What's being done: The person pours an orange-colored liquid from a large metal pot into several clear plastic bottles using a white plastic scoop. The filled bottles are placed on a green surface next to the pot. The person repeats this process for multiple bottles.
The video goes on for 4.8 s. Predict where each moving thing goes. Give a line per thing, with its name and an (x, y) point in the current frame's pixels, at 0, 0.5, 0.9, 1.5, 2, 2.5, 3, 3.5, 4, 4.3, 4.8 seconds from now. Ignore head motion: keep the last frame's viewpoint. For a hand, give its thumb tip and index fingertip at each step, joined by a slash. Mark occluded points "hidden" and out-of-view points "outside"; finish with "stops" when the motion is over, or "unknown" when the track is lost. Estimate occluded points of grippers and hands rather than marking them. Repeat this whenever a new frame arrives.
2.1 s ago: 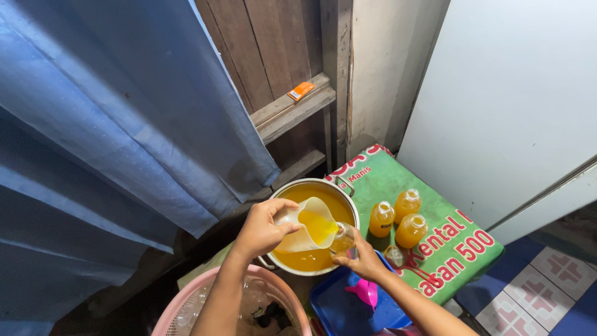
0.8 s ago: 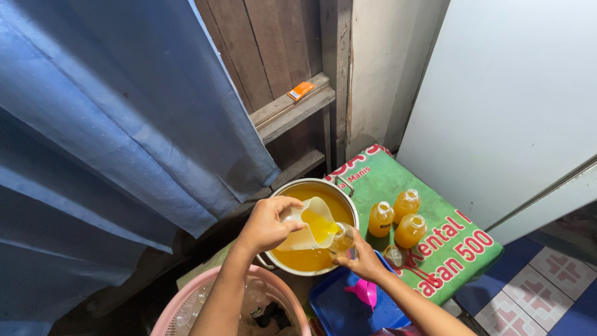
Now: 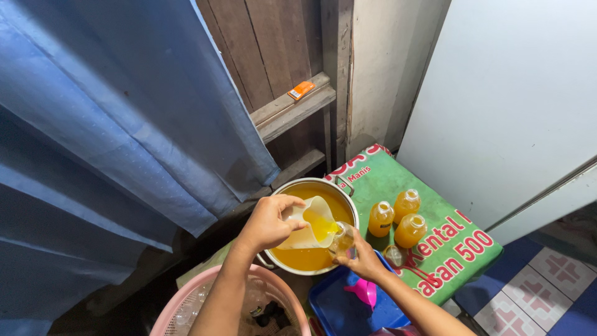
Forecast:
left hand: (305, 226)/(303, 205) (305, 225)/(303, 204) (306, 224)/(305, 203) (307, 224)/(306, 202) (310, 224)/(308, 201) (311, 224)/(309, 200) (313, 224)/(310, 201) (314, 223)/(313, 201) (316, 224)/(315, 202) (317, 224)/(317, 202) (319, 224)/(320, 203)

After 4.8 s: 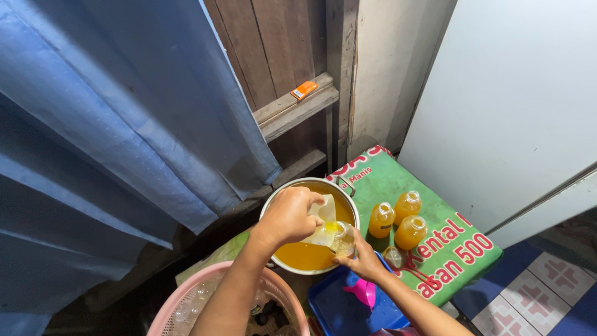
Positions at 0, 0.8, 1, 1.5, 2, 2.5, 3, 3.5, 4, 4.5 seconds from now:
translucent white plastic scoop: (316, 222) (318, 219) (318, 218) (309, 207) (300, 208) (295, 210) (283, 225) (292, 232) (299, 237) (291, 230)
left hand: (321, 222)/(323, 202) (324, 223)/(327, 203) (326, 223)/(330, 204) (327, 222)/(333, 211) (340, 234)/(338, 225) (288, 214)/(279, 205) (290, 241)/(292, 231) (304, 253)/(309, 242) (290, 237)/(286, 229) (277, 227)/(276, 211)

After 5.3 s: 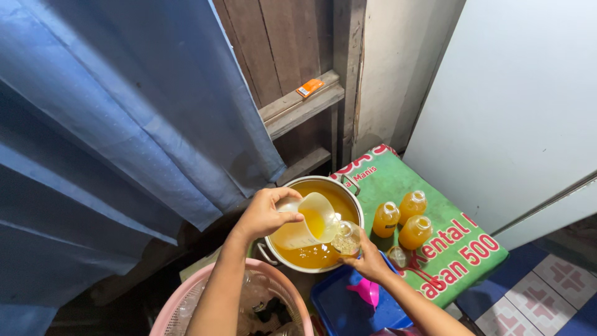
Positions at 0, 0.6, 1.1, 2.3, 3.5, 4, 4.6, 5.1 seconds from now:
translucent white plastic scoop: (306, 221) (308, 220) (311, 220) (315, 218) stops
left hand: (300, 219)/(300, 203) (306, 217)/(305, 200) (311, 217)/(308, 198) (315, 218)/(314, 196) (320, 218)/(318, 196) (321, 218)/(319, 196) stops

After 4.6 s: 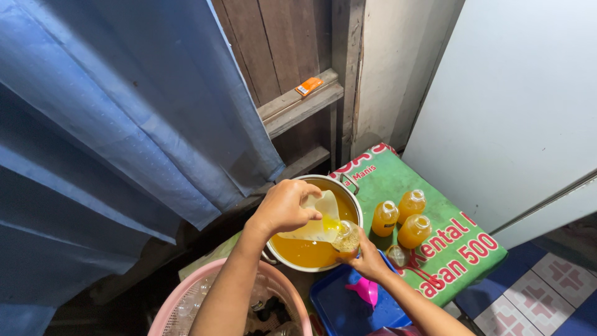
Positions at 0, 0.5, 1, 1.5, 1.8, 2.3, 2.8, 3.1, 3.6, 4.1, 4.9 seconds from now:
translucent white plastic scoop: (315, 217) (317, 217) (319, 217) (319, 217) (319, 217) (321, 217) (322, 217) (322, 218) (322, 216) (322, 215) (303, 206)
left hand: (320, 217)/(318, 195) (323, 218)/(321, 195) (324, 218)/(323, 195) (324, 218)/(324, 195) (326, 218)/(325, 196) (327, 218)/(327, 196) (329, 219)/(328, 197) (329, 219)/(330, 198) (331, 220)/(332, 197) (336, 221)/(338, 200) (336, 223)/(341, 213)

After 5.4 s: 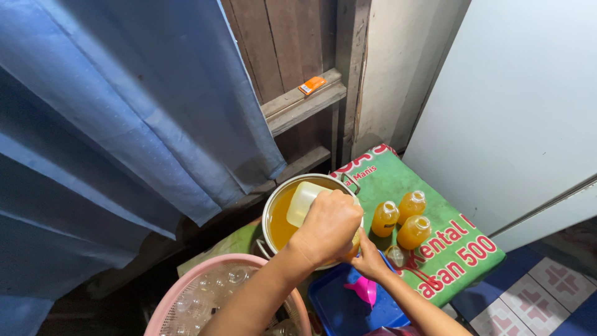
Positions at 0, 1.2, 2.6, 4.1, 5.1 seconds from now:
translucent white plastic scoop: (308, 205) (287, 224) (311, 216) (310, 201) (318, 210)
left hand: (344, 232)/(347, 225) (300, 239)/(296, 228) (308, 221)/(306, 199) (331, 215)/(343, 205) (329, 223)/(332, 206)

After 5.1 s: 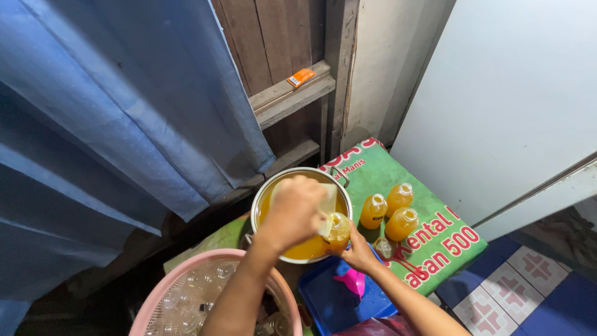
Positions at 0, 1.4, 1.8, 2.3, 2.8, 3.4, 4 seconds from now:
translucent white plastic scoop: (310, 203) (327, 212) (355, 202) (359, 202) (360, 198) (348, 190) (336, 181)
clear plastic bottle: (337, 231) (412, 239) (436, 236) (437, 219) (425, 206) (428, 203) (432, 198)
left hand: (321, 216)/(324, 200) (335, 238)/(322, 235) (362, 229)/(350, 227) (366, 228)/(354, 225) (368, 226)/(356, 222) (358, 216)/(346, 213) (347, 206)/(334, 205)
right hand: (326, 251)/(340, 216) (399, 251)/(415, 224) (426, 245)/(441, 222) (427, 230)/(446, 208) (415, 218)/(431, 196) (418, 177)/(416, 168) (368, 194)/(364, 184)

